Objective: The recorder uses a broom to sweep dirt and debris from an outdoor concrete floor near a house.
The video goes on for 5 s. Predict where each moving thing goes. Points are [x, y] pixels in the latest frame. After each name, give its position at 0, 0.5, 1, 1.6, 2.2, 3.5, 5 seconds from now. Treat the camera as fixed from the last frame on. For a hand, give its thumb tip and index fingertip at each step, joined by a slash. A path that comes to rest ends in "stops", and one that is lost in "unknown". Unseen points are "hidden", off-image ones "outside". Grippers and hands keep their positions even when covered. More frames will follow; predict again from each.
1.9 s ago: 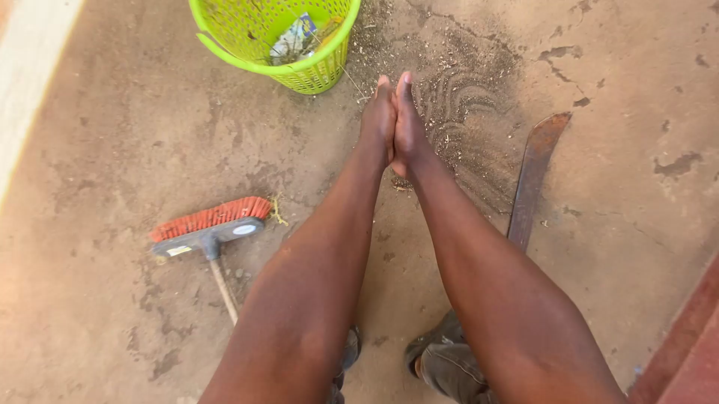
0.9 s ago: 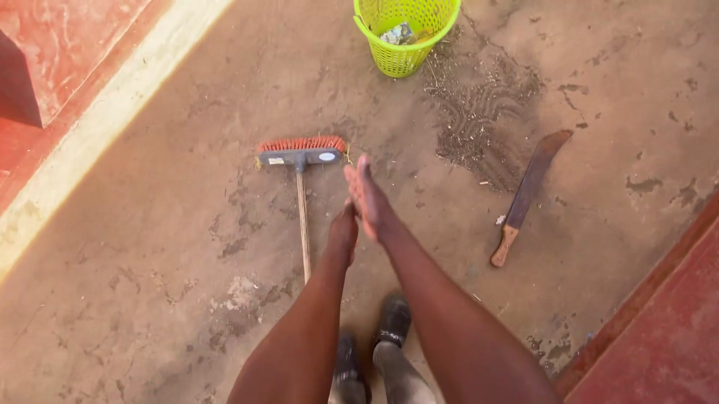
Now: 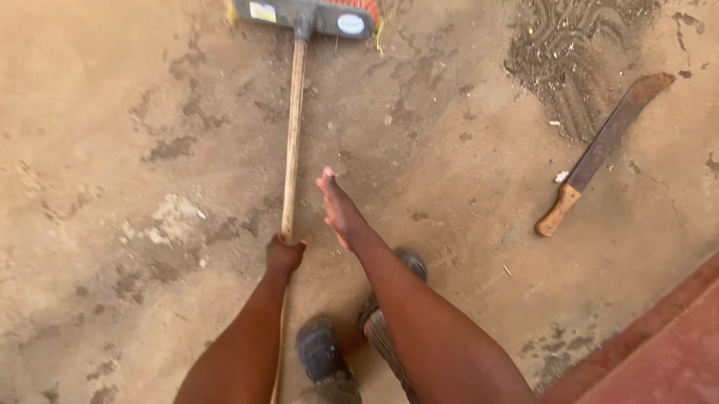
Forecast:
wooden-handled broom with orange bristles: [292, 157] [301, 151] [325, 151] [387, 138] [400, 140] [446, 137] [445, 183]
left hand: [304, 239]/[276, 232] [313, 245]/[302, 249] [308, 251]/[295, 257] [377, 186]/[367, 186] [399, 163]/[382, 154] [435, 161]/[419, 170] [442, 220]/[437, 222]
right hand: [332, 173]/[323, 177] [328, 171]/[314, 180] [322, 207]/[311, 214] [387, 189]/[370, 181] [376, 169]/[374, 171] [431, 136]/[424, 147] [437, 355]/[403, 322]

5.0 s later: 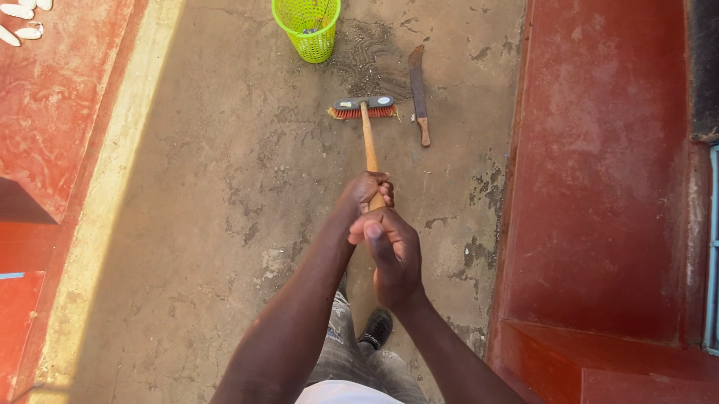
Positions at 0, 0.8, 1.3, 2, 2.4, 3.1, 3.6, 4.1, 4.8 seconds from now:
wooden-handled broom with orange bristles: [370, 149] [347, 59] [355, 52] [348, 15] outside outside outside outside outside
left hand: [388, 175]/[385, 179] [358, 112]/[369, 132] [361, 99]/[361, 110] [357, 81]/[361, 85] [331, 42]/[339, 54] [333, 42]/[330, 56] [331, 40]/[337, 54] [323, 40]/[332, 54] [319, 59]/[309, 64]
right hand: [374, 226]/[357, 233] [320, 96]/[328, 131] [336, 82]/[342, 112] [325, 66]/[334, 93] [287, 16]/[293, 47] [280, 9]/[291, 35] [284, 8]/[294, 36] [275, 4]/[286, 30] [247, 29]/[259, 47]

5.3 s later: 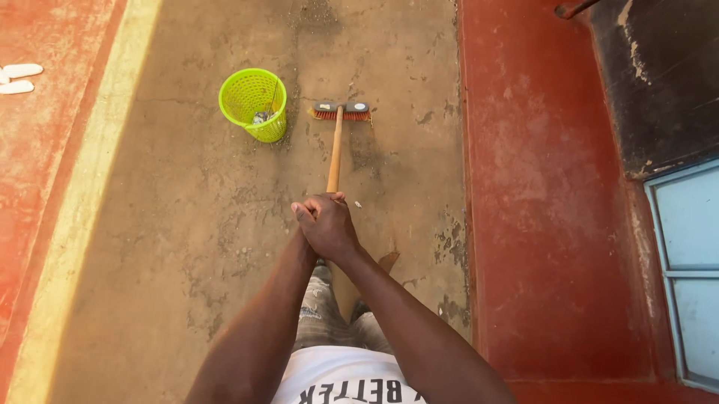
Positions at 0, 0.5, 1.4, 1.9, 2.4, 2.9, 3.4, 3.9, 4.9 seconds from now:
wooden-handled broom with orange bristles: [336, 155] [351, 227] [347, 287] [387, 283] [399, 230] [401, 181] [407, 138] [384, 100] [333, 9]
left hand: [335, 193]/[335, 204] [354, 268]/[345, 277] [333, 308]/[343, 309] [416, 345]/[414, 334] [396, 293]/[405, 284] [419, 239]/[412, 234] [438, 196]/[419, 190] [423, 163]/[402, 163] [372, 76]/[356, 80]
right hand: [293, 205]/[305, 215] [304, 332]/[317, 331] [304, 393]/[314, 386] [381, 372]/[386, 366] [380, 322]/[384, 323] [388, 257]/[394, 264] [400, 193]/[401, 191] [383, 163]/[382, 170] [330, 61]/[336, 73]

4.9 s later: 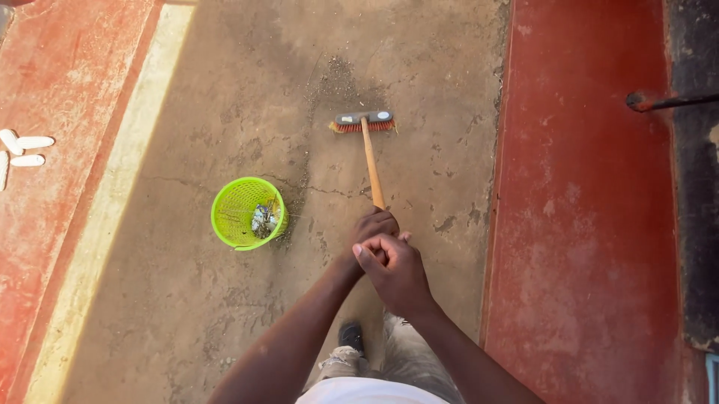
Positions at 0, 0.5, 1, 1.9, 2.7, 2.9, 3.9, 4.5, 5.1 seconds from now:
wooden-handled broom with orange bristles: [371, 165] [373, 105] [376, 72] [360, 92] [336, 206] [331, 221] [313, 286] [321, 317] [327, 335]
left hand: [407, 238]/[388, 236] [412, 165]/[396, 171] [395, 147]/[389, 140] [374, 172]/[383, 153] [362, 274]/[358, 266] [353, 288]/[352, 279] [332, 362]/[331, 352] [343, 391]/[343, 378] [351, 400]/[352, 387]
right hand: [358, 249]/[363, 255] [371, 169]/[376, 182] [365, 140]/[370, 152] [378, 135]/[370, 151] [331, 288]/[342, 294] [318, 309]/[330, 315] [286, 392]/[295, 400] outside outside

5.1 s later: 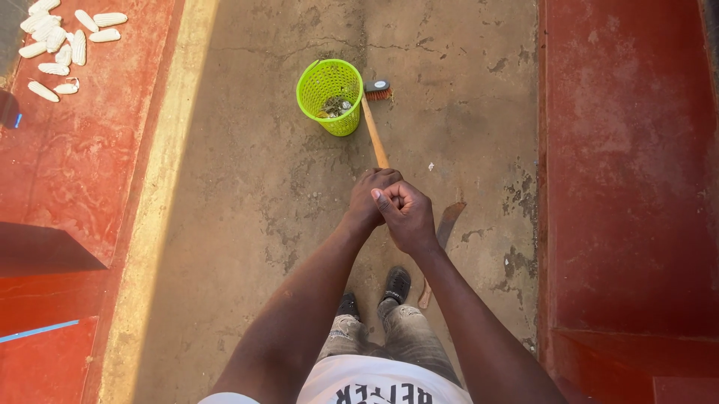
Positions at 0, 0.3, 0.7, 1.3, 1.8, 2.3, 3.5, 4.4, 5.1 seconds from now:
wooden-handled broom with orange bristles: [373, 132] [372, 125] [362, 106] [351, 67] [337, 53] [266, 16] outside outside outside
left hand: [399, 199]/[398, 189] [401, 197]/[398, 187] [384, 182]/[384, 172] [379, 137]/[377, 128] [337, 108]/[335, 118] [265, 82]/[273, 90] [233, 81]/[230, 79] [269, 34]/[288, 59] [294, 10]/[292, 16]
right hand: [376, 192]/[382, 201] [371, 195]/[379, 205] [354, 175]/[361, 186] [348, 121]/[355, 132] [275, 102]/[292, 109] [194, 90]/[217, 99] [155, 56]/[175, 80] [195, 32]/[208, 50] outside/[181, 4]

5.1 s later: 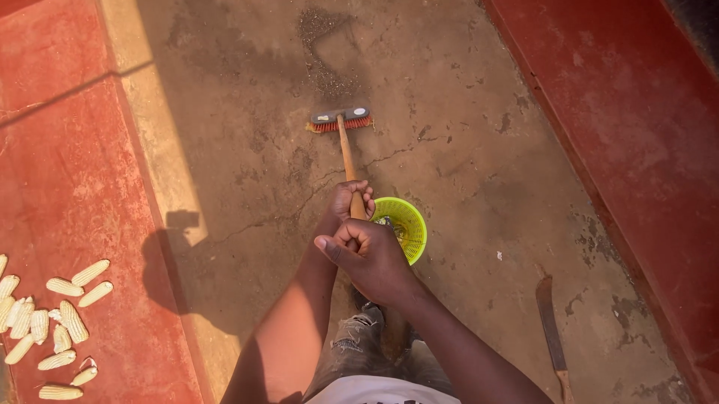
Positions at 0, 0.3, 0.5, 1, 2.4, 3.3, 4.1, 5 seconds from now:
wooden-handled broom with orange bristles: [347, 160] [353, 137] [360, 144] [364, 126] [326, 63] [300, 45] [283, 40] [323, 146]
left hand: [363, 180]/[364, 187] [368, 180]/[371, 184] [368, 175]/[370, 180] [369, 156]/[370, 159] [348, 116]/[348, 122] [333, 98]/[338, 113] [314, 104]/[309, 112] [348, 188]/[350, 194]
right hand: [321, 246]/[341, 259] [336, 224]/[349, 231] [342, 239]/[357, 242] [363, 212]/[376, 224] [319, 150]/[332, 168] [297, 132]/[319, 148] [277, 145]/[289, 149] [353, 266]/[356, 260]

